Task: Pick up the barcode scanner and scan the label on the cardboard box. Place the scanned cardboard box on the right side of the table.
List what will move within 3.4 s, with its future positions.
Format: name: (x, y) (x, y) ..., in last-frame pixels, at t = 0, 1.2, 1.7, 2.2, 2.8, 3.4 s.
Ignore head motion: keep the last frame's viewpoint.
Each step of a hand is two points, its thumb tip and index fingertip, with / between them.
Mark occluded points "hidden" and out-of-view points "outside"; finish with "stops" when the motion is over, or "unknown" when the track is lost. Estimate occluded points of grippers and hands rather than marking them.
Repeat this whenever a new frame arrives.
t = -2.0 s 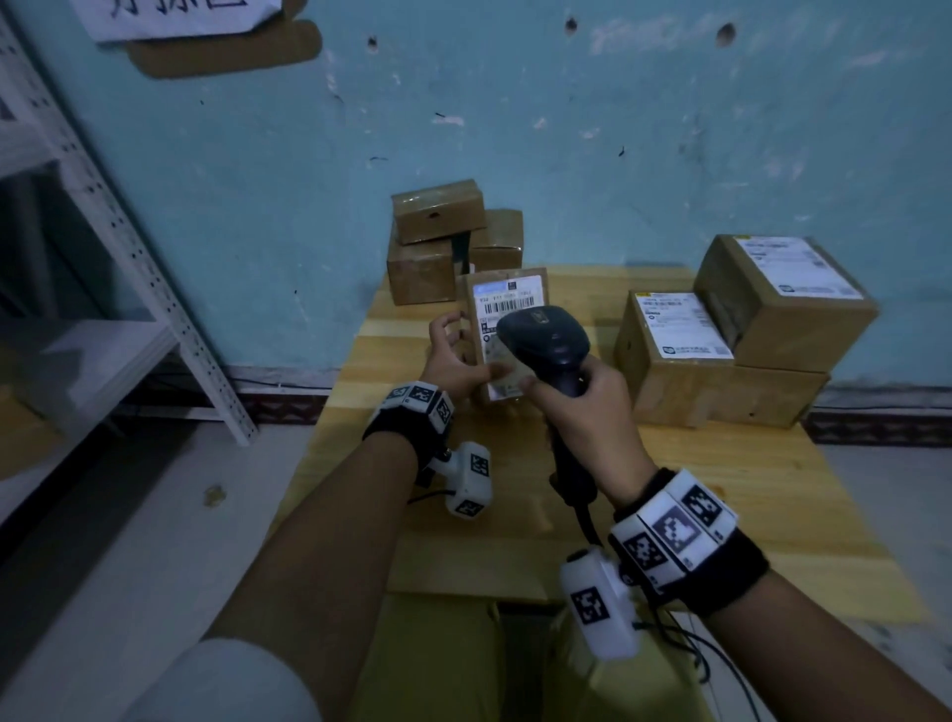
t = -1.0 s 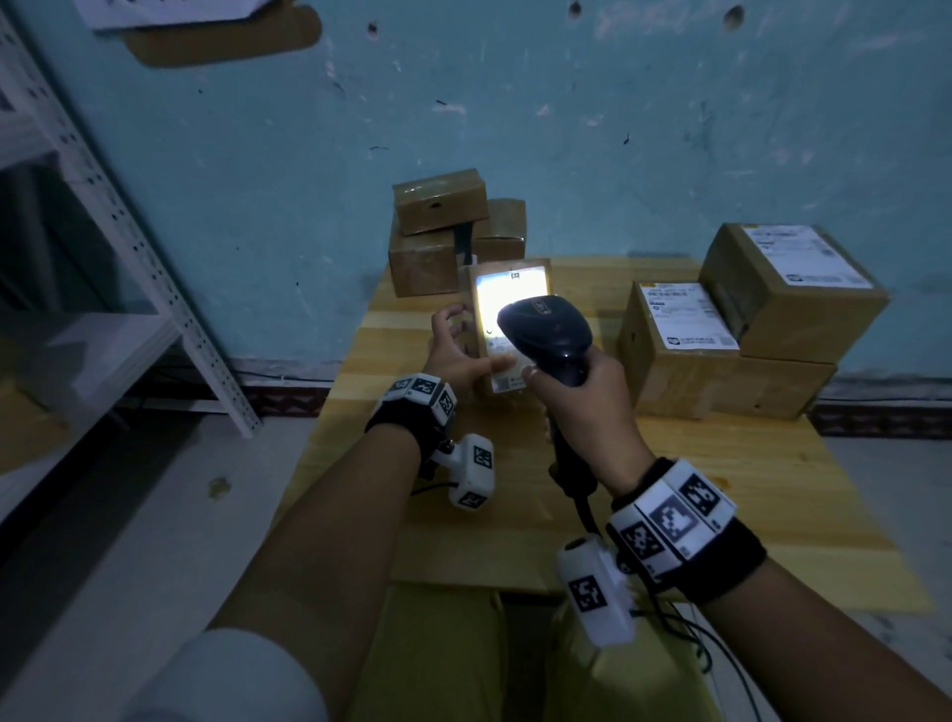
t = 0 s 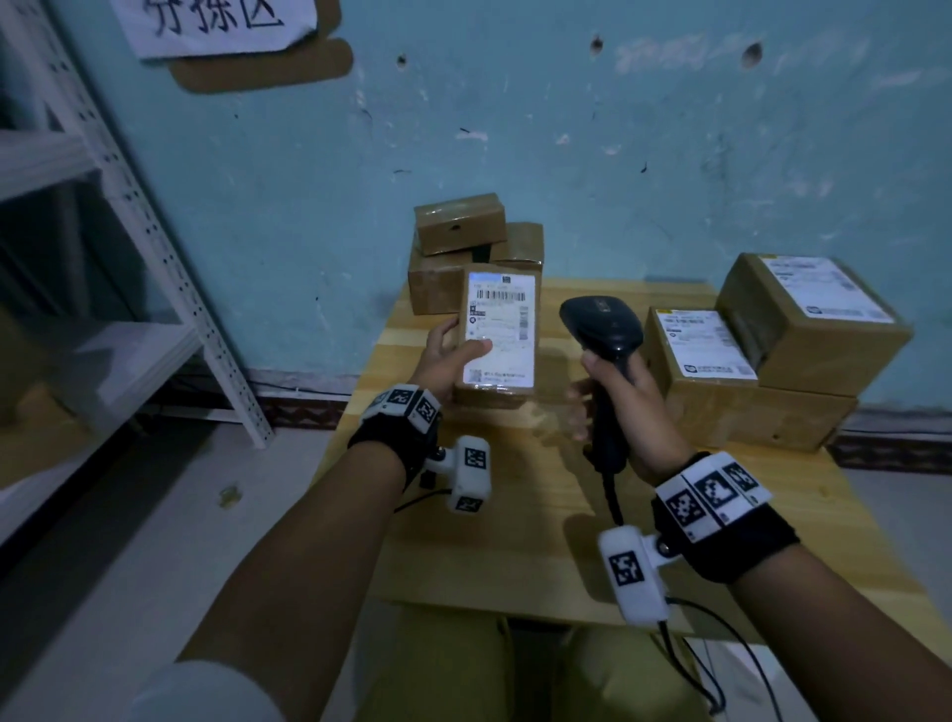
black handheld barcode scanner: (607, 365) (567, 415) (578, 398) (629, 333) (793, 309) (803, 320)
tall cardboard box with white label: (498, 333) (480, 335) (481, 328) (542, 301) (673, 286) (683, 293)
left hand: (486, 351)/(463, 325) (462, 350)/(459, 302) (461, 339)/(452, 298) (542, 278)/(543, 297) (669, 256)/(701, 288) (689, 253)/(708, 285)
right hand: (579, 356)/(581, 339) (536, 425)/(533, 405) (544, 410)/(550, 408) (584, 331)/(594, 313) (749, 295)/(767, 275) (764, 309)/(775, 288)

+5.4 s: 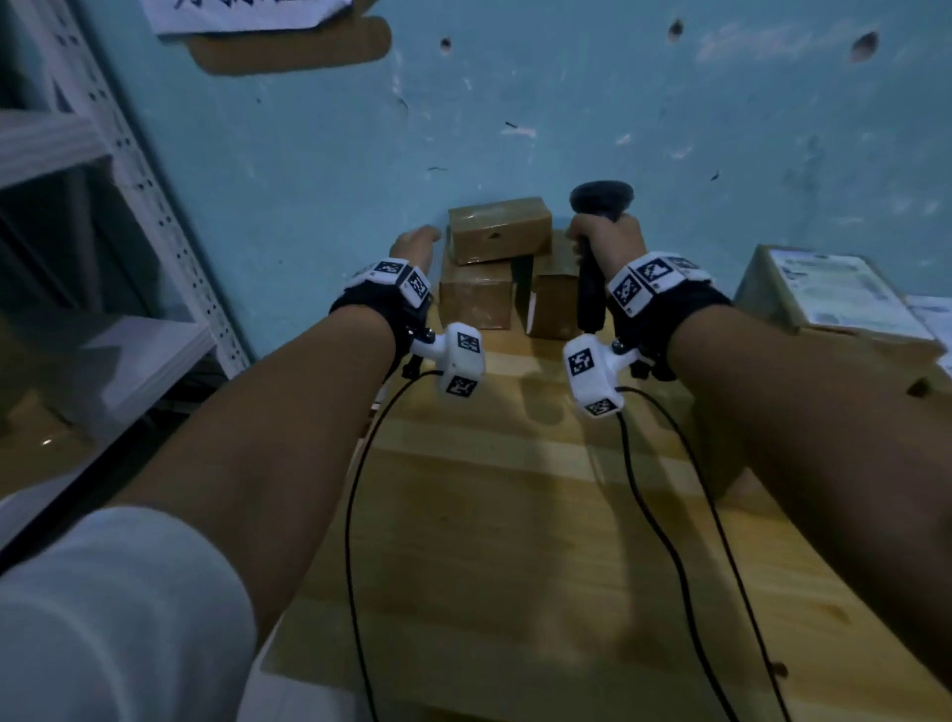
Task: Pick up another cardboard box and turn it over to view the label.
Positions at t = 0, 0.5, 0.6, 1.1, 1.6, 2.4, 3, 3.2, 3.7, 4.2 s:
black handheld barcode scanner: (595, 238) (575, 218) (568, 227) (560, 235) (586, 246) (641, 352) (645, 396) (652, 403) (659, 422) (670, 421)
small flat cardboard box with label: (500, 229) (500, 229) (500, 229) (498, 230) (503, 228) (529, 295) (541, 306) (547, 311) (550, 330) (547, 371)
right hand: (561, 234)/(576, 233) (549, 208)/(567, 213) (540, 218)/(555, 221) (538, 230)/(544, 225) (556, 242)/(566, 233) (594, 350)/(598, 346) (605, 387)/(604, 382) (613, 394)/(608, 385) (615, 411)/(614, 406) (635, 405)/(640, 404)

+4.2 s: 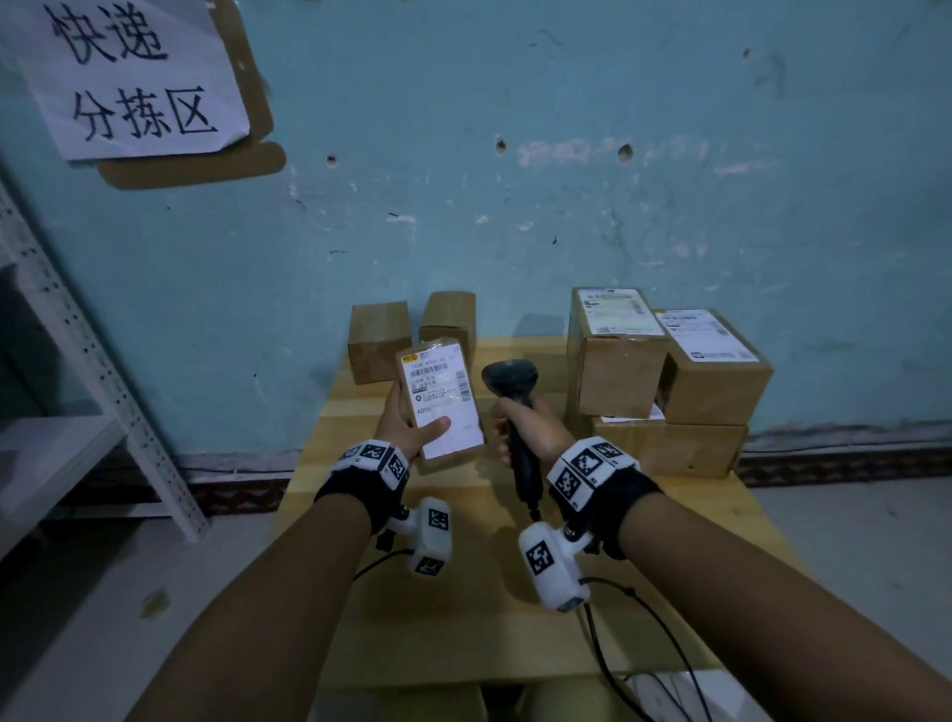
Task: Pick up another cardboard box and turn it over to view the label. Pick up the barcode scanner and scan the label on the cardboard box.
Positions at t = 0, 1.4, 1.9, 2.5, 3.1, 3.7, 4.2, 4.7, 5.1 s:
black handheld barcode scanner: (518, 417) (490, 419) (475, 427) (476, 429) (473, 424) (488, 429) (481, 433) (482, 436) (509, 421)
left hand: (447, 425)/(407, 379) (450, 441)/(410, 388) (457, 436)/(410, 387) (459, 444)/(406, 390) (465, 432)/(407, 390) (456, 442)/(403, 392) (465, 435)/(403, 394) (455, 445)/(400, 397) (433, 404)/(413, 393)
right hand: (492, 409)/(495, 407) (463, 421)/(468, 423) (448, 425)/(453, 427) (445, 424)/(453, 415) (447, 428)/(456, 430) (457, 426)/(462, 420) (448, 435)/(466, 452) (448, 438)/(466, 454) (471, 416)/(478, 425)

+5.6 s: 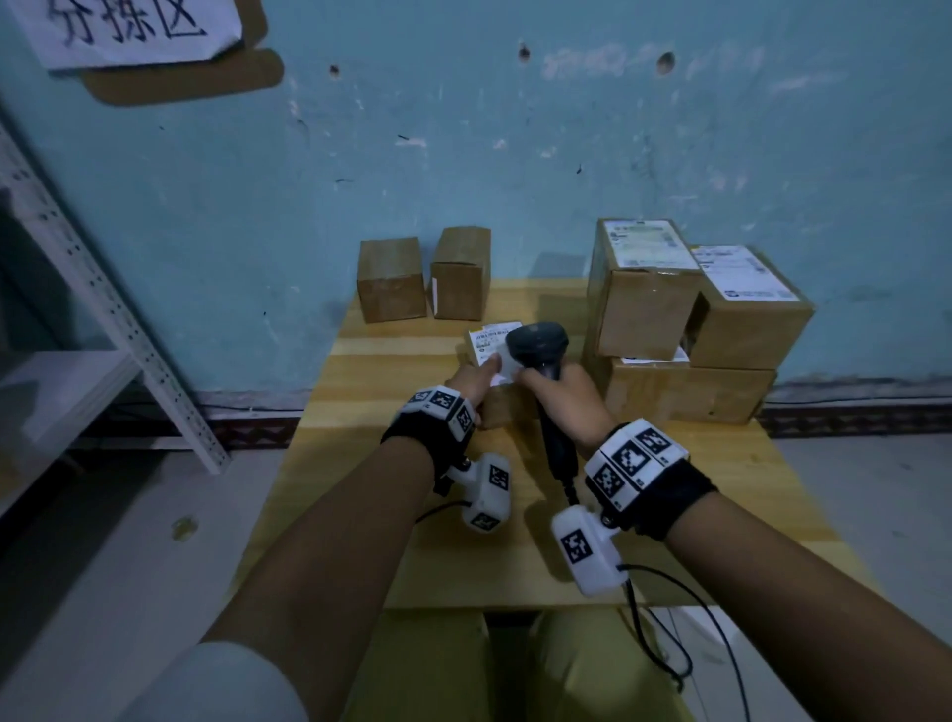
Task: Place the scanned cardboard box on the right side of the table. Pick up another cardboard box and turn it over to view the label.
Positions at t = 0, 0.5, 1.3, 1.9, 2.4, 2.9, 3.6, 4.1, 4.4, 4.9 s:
black handheld barcode scanner: (547, 378) (547, 387) (548, 387) (514, 291) (493, 274) (490, 286) (484, 366) (500, 376) (503, 365) (510, 360)
small flat cardboard box with label: (498, 366) (537, 364) (565, 360) (559, 366) stops
brown cardboard box with yellow-marked label: (461, 272) (461, 272) (461, 272) (461, 272) (453, 261) (455, 274) (428, 355) (416, 351) (417, 336) (420, 342)
left hand: (503, 350)/(494, 378) (508, 379)/(513, 380) (544, 396)/(523, 383) (433, 323)/(446, 311) (436, 268)/(431, 267) (451, 272)/(447, 276) (445, 338)/(397, 336) (394, 341)/(378, 358) (385, 347)/(388, 347) (397, 400)/(394, 362)
right hand: (513, 372)/(524, 388) (510, 385)/(523, 388) (512, 383)/(527, 390) (476, 281)/(487, 294) (469, 261)/(479, 273) (463, 269)/(478, 281) (452, 363)/(454, 351) (469, 361)/(475, 357) (475, 354)/(475, 345) (470, 364)/(486, 346)

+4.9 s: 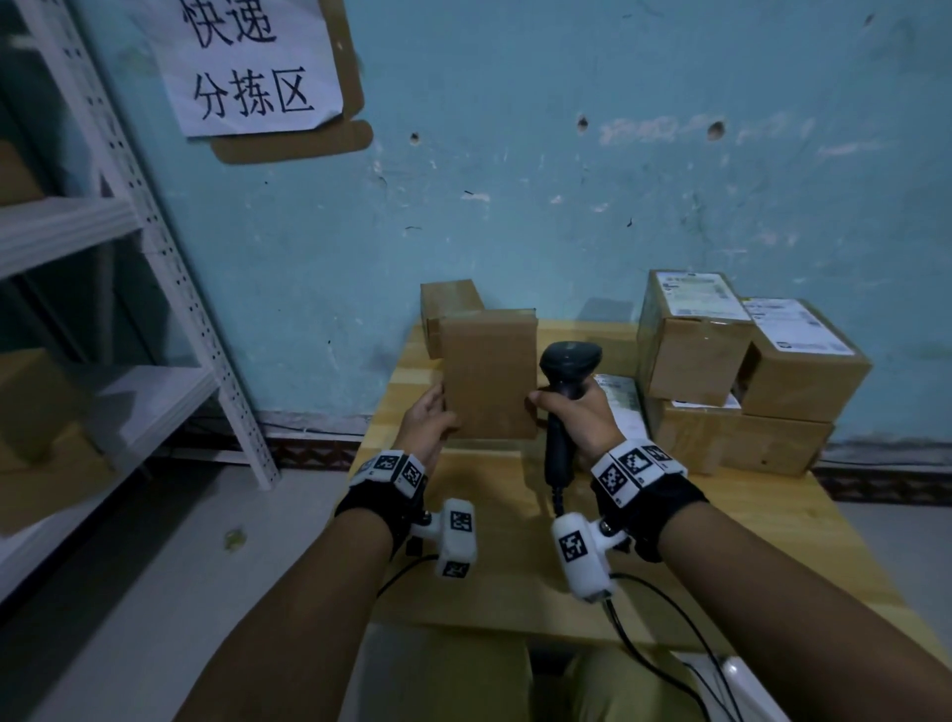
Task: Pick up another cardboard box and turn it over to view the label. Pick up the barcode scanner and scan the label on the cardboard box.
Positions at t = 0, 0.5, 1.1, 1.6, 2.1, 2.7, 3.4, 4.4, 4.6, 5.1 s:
black handheld barcode scanner: (565, 396) (563, 403) (562, 399) (544, 399) (575, 394) (560, 405) (568, 400) (562, 388) (544, 404) (524, 417)
left hand: (456, 427)/(454, 392) (464, 425)/(461, 396) (459, 398)/(462, 403) (489, 379)/(452, 384) (469, 394)/(448, 392) (452, 403)/(474, 390) (497, 418)/(445, 376) (491, 423)/(452, 380) (489, 426)/(449, 381) (486, 425)/(444, 380)
right hand: (527, 398)/(542, 381) (527, 401)/(544, 384) (533, 391)/(544, 376) (513, 402)/(523, 377) (548, 387)/(553, 378) (523, 396)/(532, 385) (531, 400)/(549, 381) (537, 383)/(541, 383) (517, 400)/(519, 404) (497, 423)/(503, 418)

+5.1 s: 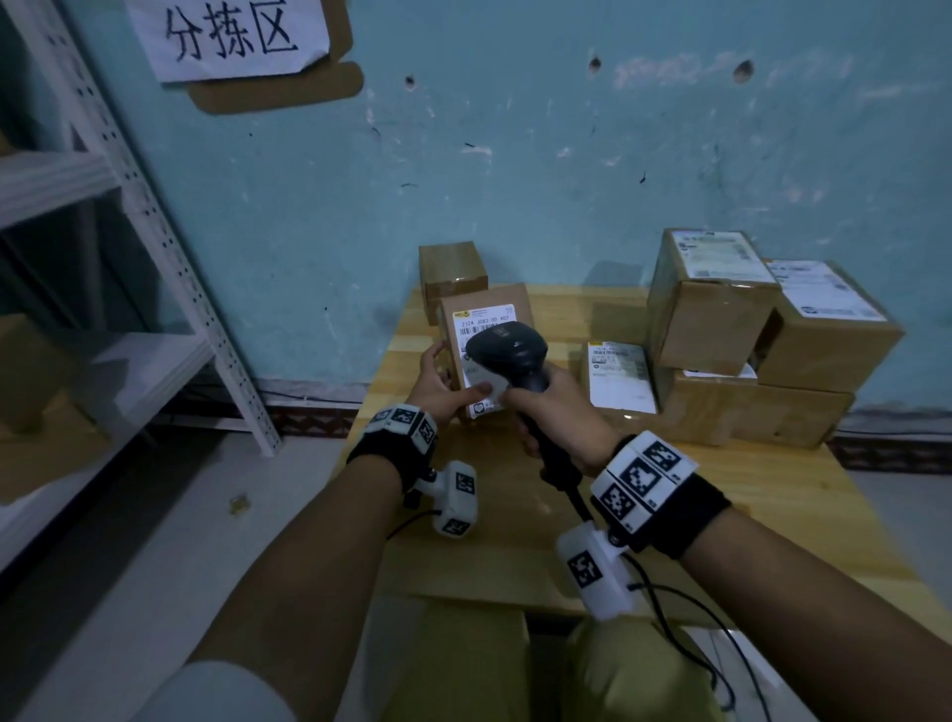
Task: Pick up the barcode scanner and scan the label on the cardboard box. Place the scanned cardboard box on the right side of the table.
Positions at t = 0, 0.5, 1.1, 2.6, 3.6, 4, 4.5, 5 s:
black handheld barcode scanner: (527, 387) (528, 387) (534, 387) (539, 400) (621, 361) (638, 370) (634, 376) (635, 379)
brown cardboard box with yellow-marked label: (485, 347) (487, 347) (487, 347) (487, 349) (573, 335) (595, 338) (599, 337) (604, 335)
left hand: (486, 394)/(443, 347) (489, 394)/(439, 346) (491, 397)/(440, 345) (493, 400)/(442, 347) (567, 322)/(565, 352) (586, 323)/(585, 347) (595, 322)/(589, 346) (592, 312)/(602, 333)
right hand: (497, 393)/(503, 388) (501, 398)/(505, 394) (502, 391)/(506, 383) (507, 400)/(523, 406) (578, 359)/(595, 339) (599, 370)/(619, 340) (603, 377)/(622, 349) (601, 381)/(619, 349)

